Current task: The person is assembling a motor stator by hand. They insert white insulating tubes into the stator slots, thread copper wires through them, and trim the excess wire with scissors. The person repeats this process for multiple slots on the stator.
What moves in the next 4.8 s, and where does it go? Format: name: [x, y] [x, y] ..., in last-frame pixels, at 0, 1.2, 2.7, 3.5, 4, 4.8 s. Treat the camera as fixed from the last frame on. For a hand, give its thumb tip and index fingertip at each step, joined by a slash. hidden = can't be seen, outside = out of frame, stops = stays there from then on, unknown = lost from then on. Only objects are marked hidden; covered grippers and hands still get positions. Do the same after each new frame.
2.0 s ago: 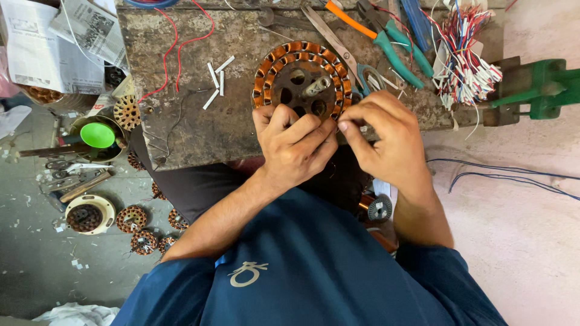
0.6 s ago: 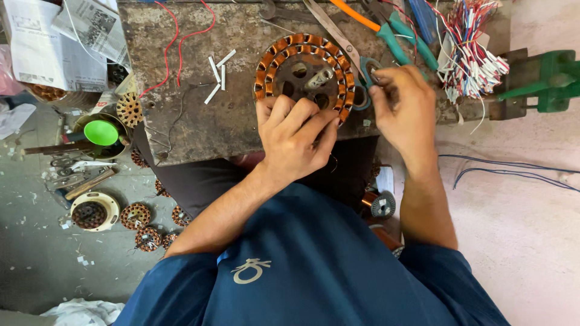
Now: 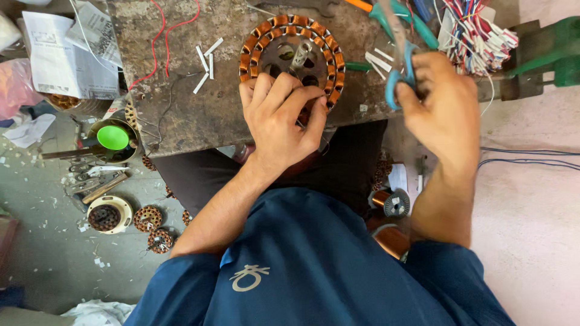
blue-handled scissors: [401, 50] [355, 170] hidden hidden [384, 101] [384, 101]
left hand: [322, 98]/[320, 95] [327, 96]/[329, 88] [323, 106]/[321, 96] [321, 100]/[327, 89] [320, 96]/[337, 65] [176, 82]/[172, 69]
right hand: [390, 89]/[403, 70] [394, 194]/[358, 213] [329, 94]/[335, 86] [332, 88]/[337, 85] [355, 108]/[360, 103] [341, 151]/[343, 145]

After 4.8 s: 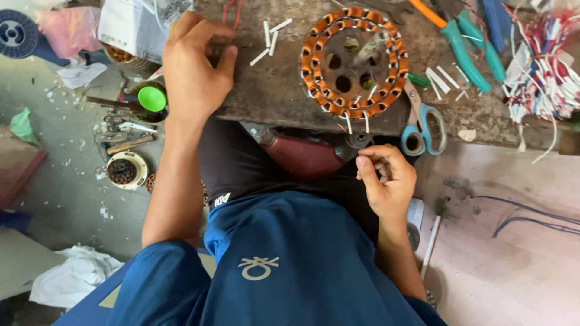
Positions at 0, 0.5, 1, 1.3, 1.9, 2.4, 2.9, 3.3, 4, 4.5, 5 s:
thin copper wire piece: hidden hidden hidden hidden hidden hidden [351, 188] [327, 186] [322, 190] [323, 195] [340, 174]
left hand: [227, 48]/[228, 34] [236, 55]/[234, 50] unknown
right hand: [360, 158]/[363, 152] [330, 168]/[335, 163] [324, 170]/[328, 165] [317, 171]/[320, 166] [322, 170]/[325, 165] [323, 173]/[325, 168] [336, 186]/[345, 170] [330, 192]/[333, 186] [325, 194]/[330, 191] [325, 194]/[330, 192] [348, 170]/[350, 168]

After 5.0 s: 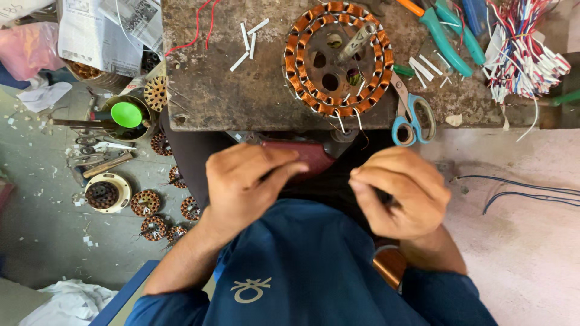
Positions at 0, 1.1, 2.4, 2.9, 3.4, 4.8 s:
thin copper wire piece: [344, 174] [358, 95] [361, 111] [361, 105] [363, 105] [360, 112]
left hand: [303, 165]/[296, 156] [344, 102]/[352, 96] [351, 107]/[355, 98] stops
right hand: [350, 169]/[354, 167] [370, 94]/[372, 84] [369, 115]/[370, 110] [379, 115]/[371, 105] [372, 109]/[375, 101] [370, 116]/[375, 110]

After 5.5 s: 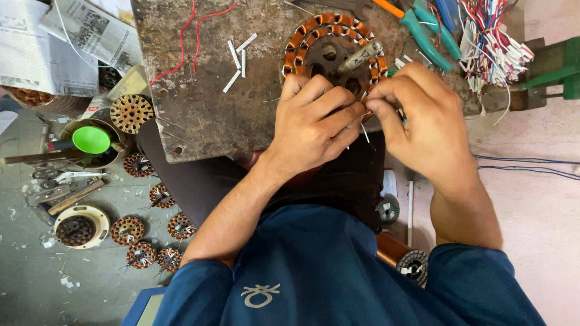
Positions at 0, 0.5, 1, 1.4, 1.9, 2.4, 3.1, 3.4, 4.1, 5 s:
blue-handled scissors: [408, 121] [408, 121] [408, 121] [408, 121] [408, 121] [408, 121] [408, 121] [408, 121] [408, 121] [404, 168]
thin copper wire piece: [365, 105] [368, 103] [369, 105] [368, 113] [367, 124] [370, 125] [368, 119] [369, 108] [375, 121] [381, 114]
left hand: [359, 120]/[363, 109] [360, 122]/[364, 111] [362, 122]/[367, 113] [363, 121]/[364, 111] [364, 120]/[365, 108] [365, 121]/[367, 111] [364, 121]/[366, 112] [364, 122]/[367, 114] [370, 123]/[372, 120] [372, 115]/[376, 113]
right hand: [373, 106]/[379, 101] [376, 106]/[381, 103] [374, 104]/[379, 97] [375, 115]/[381, 109] [373, 128]/[379, 121] [375, 127]/[380, 120] [373, 118]/[379, 113] [377, 108]/[381, 102] [404, 109]/[409, 101] [411, 203]/[396, 179]

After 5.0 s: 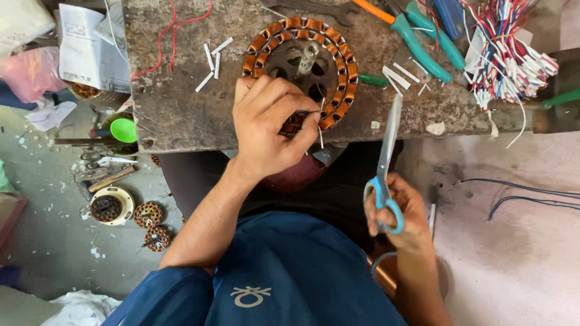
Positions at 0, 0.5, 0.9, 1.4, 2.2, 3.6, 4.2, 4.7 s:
blue-handled scissors: [382, 177] [354, 192] [352, 185] [349, 185] [380, 172] [341, 207] stops
thin copper wire piece: [321, 111] [322, 108] [324, 106] [323, 105] [318, 108] [309, 109] [303, 106] hidden
left hand: [314, 113]/[312, 110] [317, 110]/[315, 107] [317, 108]/[316, 105] [317, 110]/[315, 105] [313, 113]/[312, 106] [306, 120]/[304, 111] [297, 114]/[296, 110] [280, 111]/[280, 97]
right hand: [385, 215]/[375, 189] [400, 220]/[358, 230] [395, 209]/[354, 226] [392, 213]/[351, 224] [389, 205]/[367, 192] [316, 111]/[319, 106] [312, 107]/[314, 102] [332, 120]/[329, 106]

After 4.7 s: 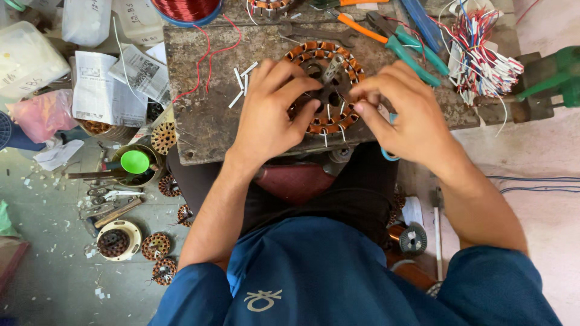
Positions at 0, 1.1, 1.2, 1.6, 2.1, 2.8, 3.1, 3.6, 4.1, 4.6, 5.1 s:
red insulated wire: [219, 51] [256, 31] [262, 28] [438, 252] [480, 270] [394, 268] [398, 227] [348, 105] [348, 109] hidden hidden
right hand: [356, 112]/[354, 98] [367, 103]/[372, 100] [368, 100]/[373, 96] [370, 103]/[376, 100] [370, 107]/[374, 103] [369, 110]/[373, 105] [370, 112]/[374, 105] [364, 108]/[371, 102] [356, 105]/[364, 99] stops

